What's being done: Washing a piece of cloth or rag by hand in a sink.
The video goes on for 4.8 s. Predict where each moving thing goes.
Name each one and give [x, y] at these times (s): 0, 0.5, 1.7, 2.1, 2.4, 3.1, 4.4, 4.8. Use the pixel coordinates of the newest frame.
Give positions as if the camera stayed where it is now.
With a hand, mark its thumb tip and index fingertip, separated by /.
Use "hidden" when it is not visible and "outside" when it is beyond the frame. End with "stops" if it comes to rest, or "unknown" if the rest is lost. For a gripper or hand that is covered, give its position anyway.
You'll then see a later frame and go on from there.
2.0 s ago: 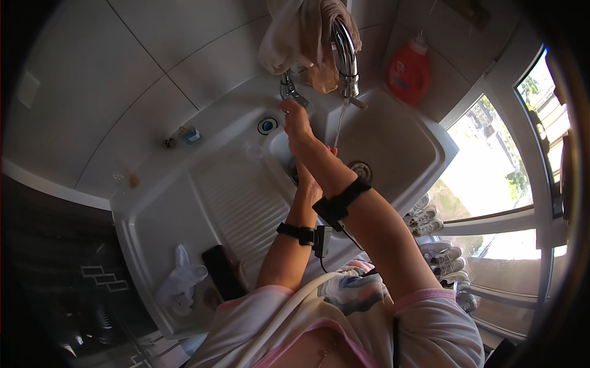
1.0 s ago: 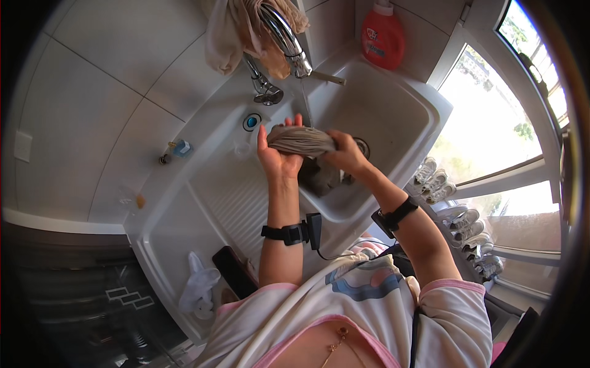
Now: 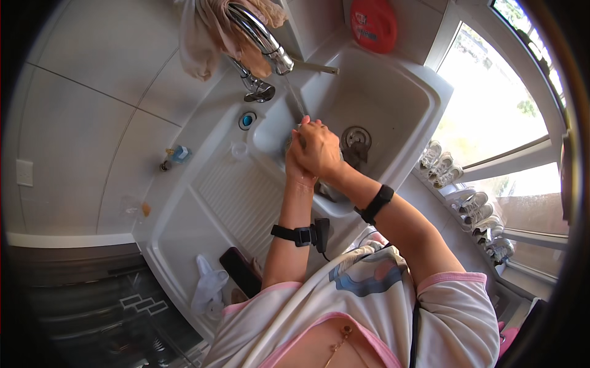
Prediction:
grey-beige wet cloth: [306, 147] [315, 154] [306, 151] [312, 138] [307, 148] [313, 141] [303, 131] [318, 124]
left hand: [288, 129]/[307, 113] [298, 130]/[312, 121] [284, 131]/[299, 115] [282, 132]/[296, 116] [264, 133]/[278, 121] [293, 130]/[310, 121] [275, 112]/[286, 101] [286, 88]/[295, 86]
right hand: [296, 137]/[303, 136] [304, 126]/[310, 128] [288, 174]/[294, 169] [319, 122]/[331, 111] [331, 160]/[330, 147] [314, 117]/[320, 115] [316, 111]/[315, 119] [330, 155]/[325, 137]

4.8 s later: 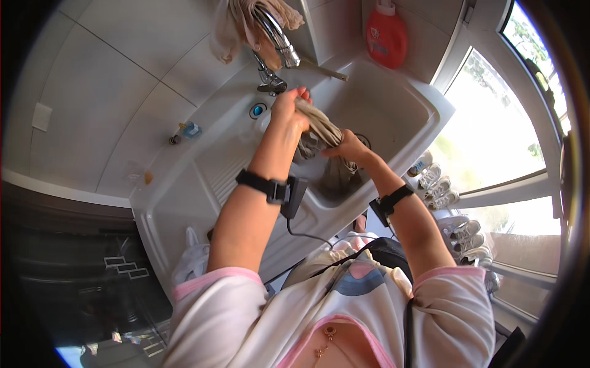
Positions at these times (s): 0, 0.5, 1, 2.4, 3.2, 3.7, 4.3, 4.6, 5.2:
grey-beige wet cloth: [317, 123] [310, 150] [311, 147] [312, 140] [309, 137] [306, 133] [329, 146] [319, 136] [296, 128]
left hand: [292, 86]/[301, 86] [306, 122]/[317, 114] [299, 124]/[317, 114] [283, 121]/[309, 115] [304, 129]/[313, 118] [308, 131]/[317, 122] [318, 130]/[331, 127] [291, 126]/[318, 119] [251, 115]/[275, 105]
right hand: [324, 153]/[322, 137] [302, 139]/[303, 129] [293, 159]/[298, 154] [314, 167]/[314, 128] [300, 137]/[309, 123] [305, 141]/[308, 133] [326, 117]/[331, 118] [311, 97]/[309, 99] [320, 162]/[319, 154]

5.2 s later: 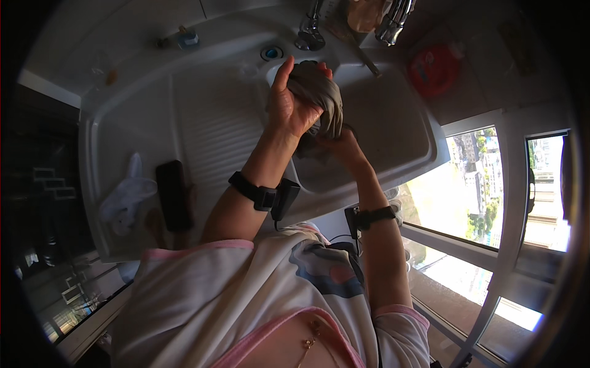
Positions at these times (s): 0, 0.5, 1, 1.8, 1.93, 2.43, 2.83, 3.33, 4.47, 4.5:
grey-beige wet cloth: [318, 95] [312, 112] [309, 105] [324, 128] [313, 118] [316, 123] stops
left hand: [288, 56]/[316, 61] [303, 90]/[326, 94] [305, 93]/[328, 96] [309, 107]/[331, 103] [308, 106]/[331, 107] [313, 99]/[334, 102] [314, 99]/[332, 96] [315, 99]/[336, 98] [311, 97]/[308, 113] [314, 100]/[316, 113]
right hand: [317, 139]/[318, 130] [336, 95]/[333, 100] [319, 97]/[326, 94] [311, 105]/[316, 104] [322, 101]/[327, 98] [328, 97]/[332, 99] [337, 96]/[339, 98] [323, 102]/[326, 102] [297, 110]/[303, 114] [306, 107]/[311, 111]

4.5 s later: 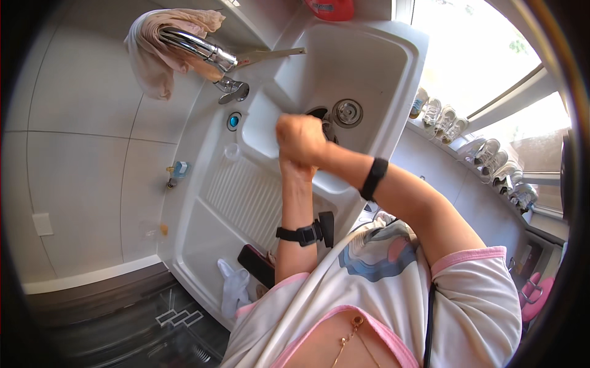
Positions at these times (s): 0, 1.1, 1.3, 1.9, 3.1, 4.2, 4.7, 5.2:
grey-beige wet cloth: [299, 139] [294, 138] [295, 138] [294, 140] [284, 145] [296, 149] [301, 151] [305, 149]
left hand: [281, 127]/[291, 133] [275, 127]/[287, 118] [275, 125]/[283, 120] [280, 132]/[296, 115] [266, 129]/[282, 130] [286, 125]/[292, 131] [286, 127]/[297, 126] [266, 127]/[290, 120]
right hand: [280, 138]/[287, 136] [292, 115]/[298, 109] [297, 123]/[296, 120] [278, 126]/[285, 122] [285, 137]/[288, 131] [284, 122]/[287, 124] [285, 120]/[288, 117] [317, 160]/[307, 153]

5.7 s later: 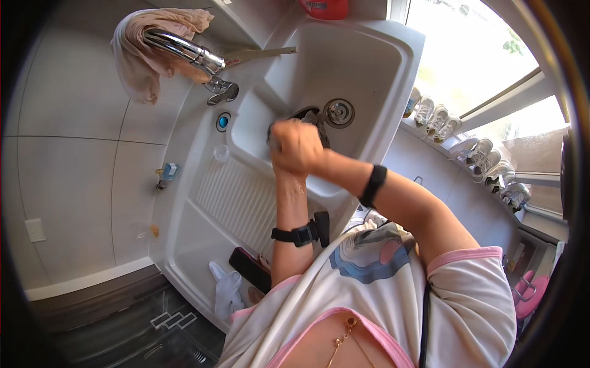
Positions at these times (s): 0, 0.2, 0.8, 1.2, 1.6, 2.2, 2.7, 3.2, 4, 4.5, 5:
grey-beige wet cloth: [288, 143] [289, 139] [285, 155] [297, 142] [305, 131] [325, 121] [322, 128] [329, 135] [306, 144] [300, 144] [299, 143]
left hand: [279, 132]/[291, 126] [279, 127]/[290, 116] [287, 124]/[296, 124] [296, 118]/[302, 127] [287, 124]/[300, 112] [306, 115]/[315, 107] [286, 117]/[302, 123] [275, 112]/[314, 108] [295, 120]/[306, 107] [282, 124]/[290, 108] [280, 122]/[293, 108]
right hand: [275, 143]/[280, 137] [279, 128]/[285, 119] [278, 155]/[282, 150] [283, 167]/[281, 158] [296, 138]/[297, 128] [297, 98]/[304, 97] [289, 132]/[298, 134] [309, 138]/[312, 132] [291, 155]/[289, 144] [286, 166]/[282, 151] [284, 165]/[284, 153]

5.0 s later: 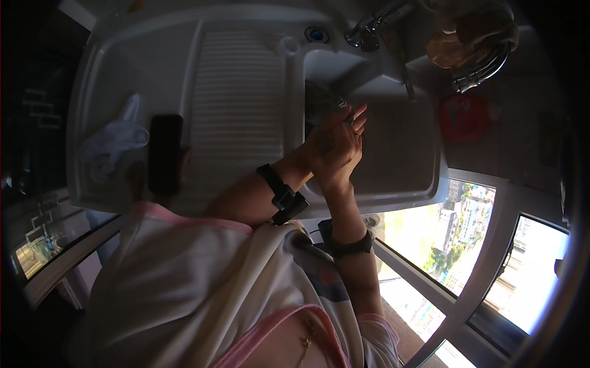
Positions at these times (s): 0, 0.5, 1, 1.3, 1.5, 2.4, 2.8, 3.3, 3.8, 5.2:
grey-beige wet cloth: [339, 132] [357, 141] [356, 140] [345, 135] [354, 141] [355, 123] [327, 132] [347, 125] [349, 127] [328, 130]
left hand: [347, 102]/[363, 109] [349, 110]/[364, 116] [359, 118]/[371, 123] [356, 104]/[371, 108] [364, 120]/[374, 125] [367, 111]/[377, 114] [357, 108]/[375, 114] [349, 95]/[367, 110] [351, 115]/[366, 122] [347, 96]/[361, 97]
right hand: [317, 129]/[330, 124] [383, 125]/[368, 120] [367, 113]/[372, 117] [341, 128]/[353, 117] [368, 115]/[373, 119] [360, 117]/[368, 120] [327, 119]/[345, 112] [388, 124]/[365, 117] [379, 111]/[385, 112] [332, 127]/[355, 107]

